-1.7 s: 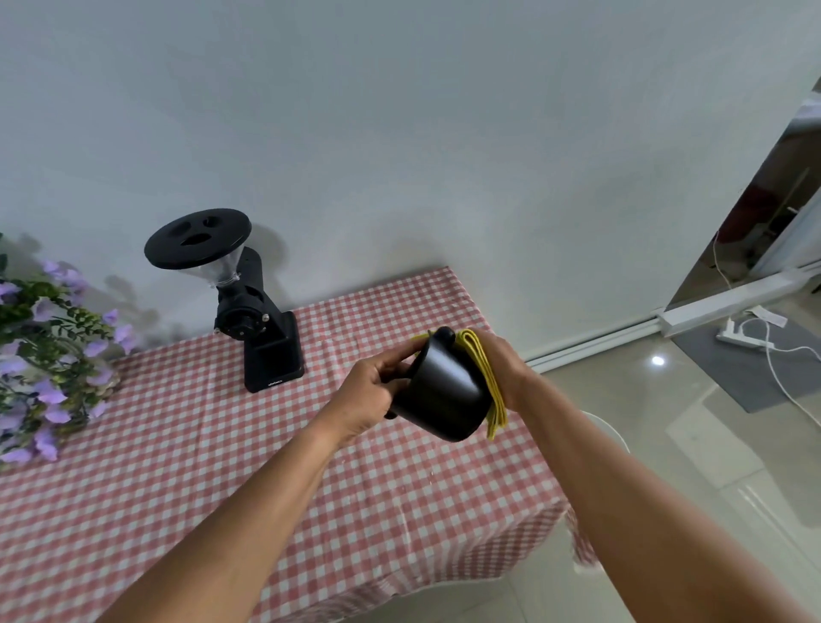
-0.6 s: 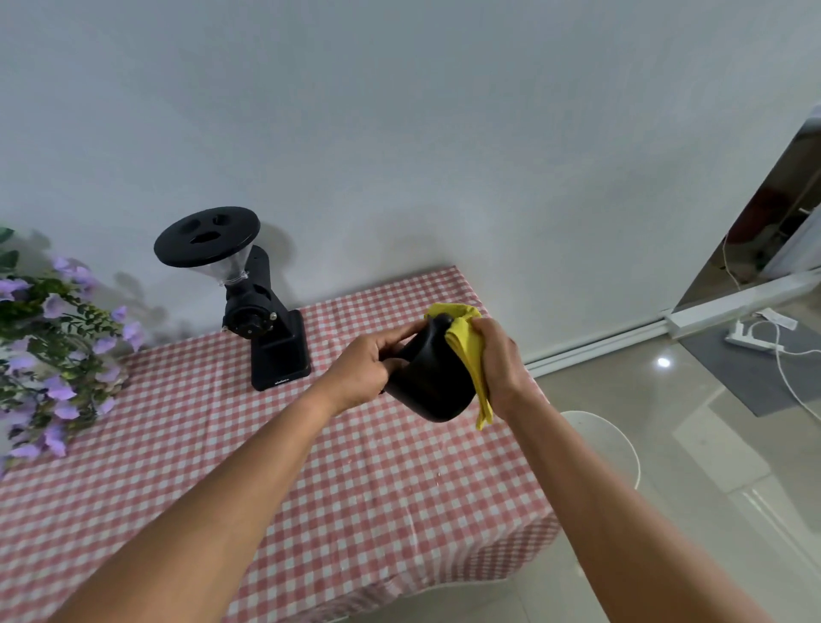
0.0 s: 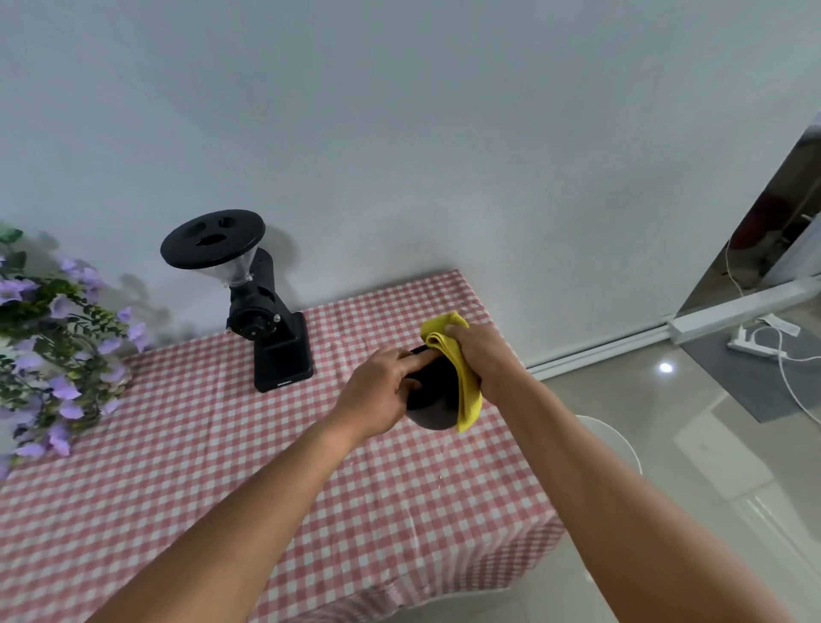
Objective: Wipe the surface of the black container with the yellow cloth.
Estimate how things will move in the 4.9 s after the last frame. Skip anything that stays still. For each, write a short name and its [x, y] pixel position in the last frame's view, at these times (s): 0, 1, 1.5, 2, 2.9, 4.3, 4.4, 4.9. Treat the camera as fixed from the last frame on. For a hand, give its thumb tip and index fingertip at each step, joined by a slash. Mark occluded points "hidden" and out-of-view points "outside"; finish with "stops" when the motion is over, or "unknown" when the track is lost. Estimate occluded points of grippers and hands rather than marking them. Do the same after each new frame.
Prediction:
black container with crossbar: [434, 392] [438, 387] [440, 373] [422, 343] [424, 347] [404, 344] [411, 353] [404, 358]
yellow cloth: [459, 365] [471, 377] [481, 389] [467, 355] [466, 333] [435, 353] [441, 355] [431, 385]
left hand: [412, 379]/[436, 347] [414, 378]/[437, 336] [411, 361]/[436, 321] [409, 339]/[356, 313] [412, 334]/[418, 346] [375, 336]/[373, 315] [380, 339]/[383, 317] [373, 342]/[371, 319]
right hand: [445, 329]/[438, 339] [462, 331]/[444, 354] [438, 332]/[418, 351] [460, 324]/[449, 331] [466, 302]/[444, 305] [447, 338]/[459, 310] [452, 337]/[459, 309] [440, 360]/[455, 330]

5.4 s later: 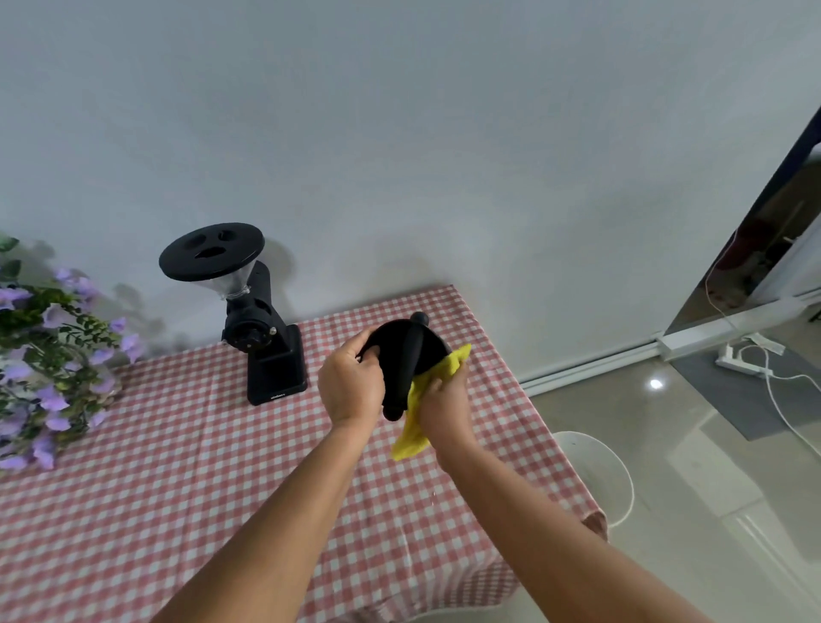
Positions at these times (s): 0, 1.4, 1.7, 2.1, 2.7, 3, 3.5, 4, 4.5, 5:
black container with crossbar: [404, 362] [400, 357] [406, 359] [413, 361] [420, 371] [419, 376] [423, 362] [414, 365] [404, 347] [404, 347]
yellow cloth: [425, 396] [439, 361] [449, 372] [450, 386] [447, 340] [449, 336] [463, 344] [458, 365] [431, 341] [424, 355]
left hand: [369, 345]/[369, 324] [394, 351]/[363, 308] [415, 350]/[374, 295] [418, 342]/[409, 320] [424, 347]/[412, 328] [427, 356]/[403, 314] [413, 366]/[387, 317] [395, 359]/[383, 336] [403, 346]/[384, 336] [397, 342]/[372, 329]
right hand: [441, 374]/[458, 350] [436, 355]/[438, 318] [453, 343]/[450, 345] [456, 346]/[454, 355] [447, 345]/[446, 310] [450, 341]/[446, 332] [462, 336]/[460, 313] [461, 346]/[445, 303] [437, 383]/[423, 337] [448, 393]/[412, 358]

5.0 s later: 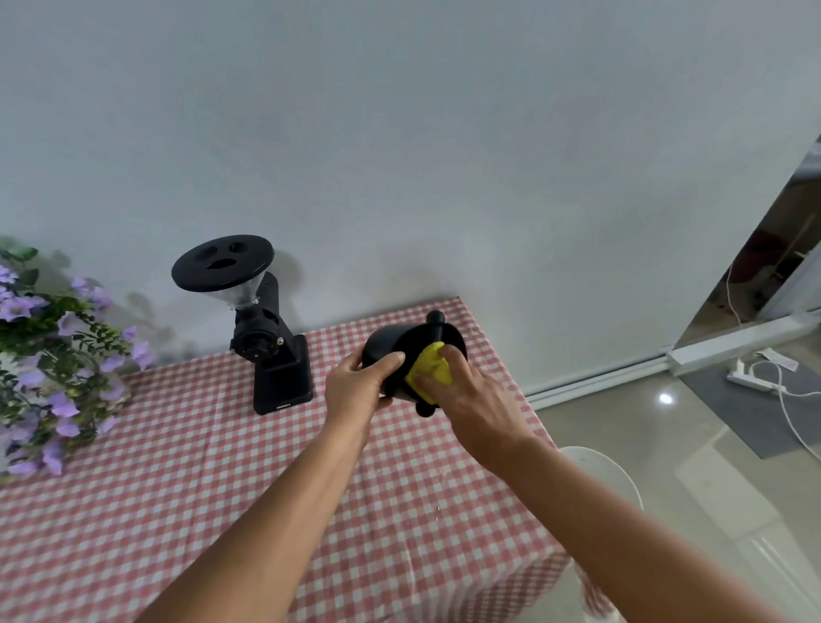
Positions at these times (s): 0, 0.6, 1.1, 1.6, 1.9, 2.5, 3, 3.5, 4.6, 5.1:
black container with crossbar: [410, 360] [429, 383] [417, 372] [414, 343] [411, 360] [417, 355] [428, 355] [419, 357] [432, 394] [414, 390]
yellow cloth: [430, 369] [451, 353] [469, 382] [447, 348] [453, 375] [485, 335] [466, 315] [462, 323] [429, 344] [427, 349]
left hand: [403, 354]/[379, 342] [415, 372]/[400, 362] [405, 363]/[390, 359] [409, 350]/[392, 331] [390, 357]/[373, 345] [387, 352]/[375, 342] [401, 350]/[389, 340] [395, 362]/[386, 348] [418, 396]/[418, 349] [380, 371]/[394, 369]
right hand: [453, 407]/[418, 371] [459, 390]/[444, 346] [481, 351]/[465, 329] [450, 328]/[443, 347] [455, 356]/[459, 375] [498, 301]/[485, 310] [456, 320]/[455, 323] [458, 329]/[450, 333] [443, 358]/[439, 346] [435, 358]/[430, 350]

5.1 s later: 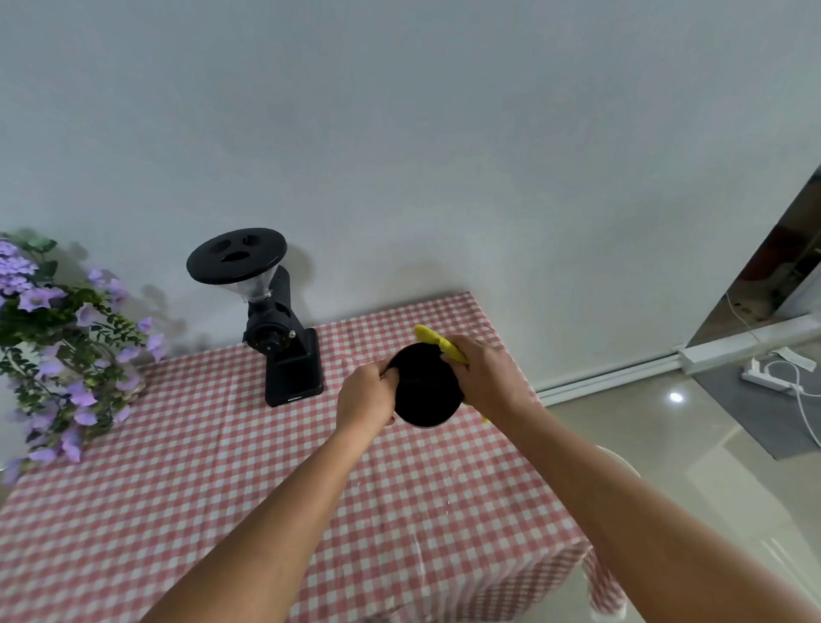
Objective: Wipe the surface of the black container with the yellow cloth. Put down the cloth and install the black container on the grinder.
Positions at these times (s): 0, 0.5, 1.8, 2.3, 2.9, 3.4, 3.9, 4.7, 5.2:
black container with crossbar: [426, 384] [417, 410] [457, 451] [464, 449] [457, 448] [454, 449] [449, 451] [445, 451] [442, 452]
yellow cloth: [440, 343] [463, 407] [542, 437] [546, 465] [535, 482] [549, 507] [549, 510] [543, 499] [535, 495]
left hand: [392, 364]/[407, 363] [388, 395]/[392, 397] [434, 440]/[424, 437] [438, 437]/[428, 434] [433, 438]/[423, 436] [432, 440]/[413, 437] [427, 441]/[411, 439] [423, 441]/[405, 441] [418, 444]/[403, 444]
right hand: [448, 352]/[442, 344] [451, 382]/[449, 378] [560, 435]/[550, 430] [548, 432]/[552, 435] [540, 450]/[532, 440] [570, 479]/[558, 462] [531, 456]/[550, 451] [515, 460]/[519, 457] [524, 451]/[527, 447]

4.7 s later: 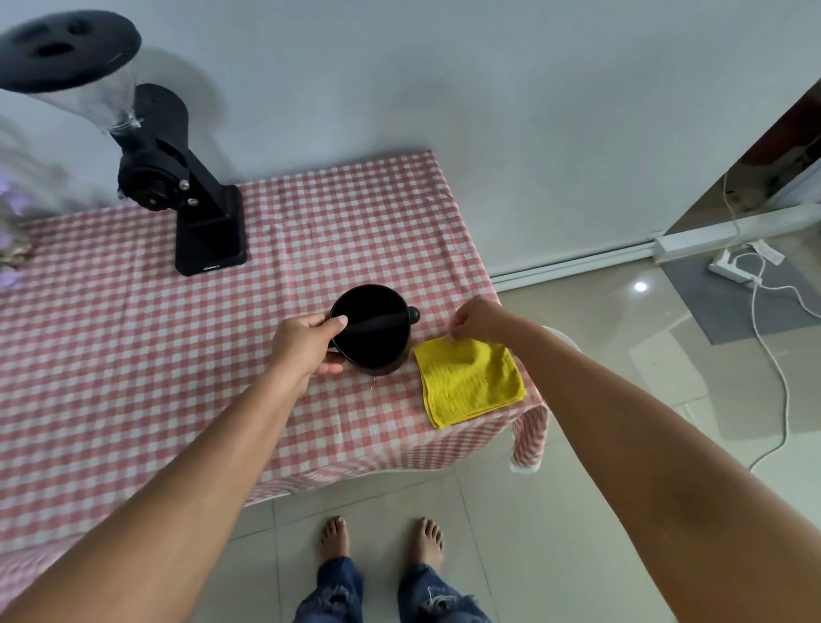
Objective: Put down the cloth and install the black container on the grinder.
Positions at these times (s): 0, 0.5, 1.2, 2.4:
black container with crossbar: [372, 329] [367, 329] [342, 323] [193, 280]
yellow cloth: [468, 379] [461, 374] [455, 363] [455, 363]
left hand: [344, 318]/[329, 317] [338, 321]/[325, 320] [314, 316]/[311, 314] [161, 268]/[161, 274]
right hand: [450, 339]/[455, 337] [461, 331]/[465, 327] [374, 282]/[378, 299] [221, 258]/[226, 261]

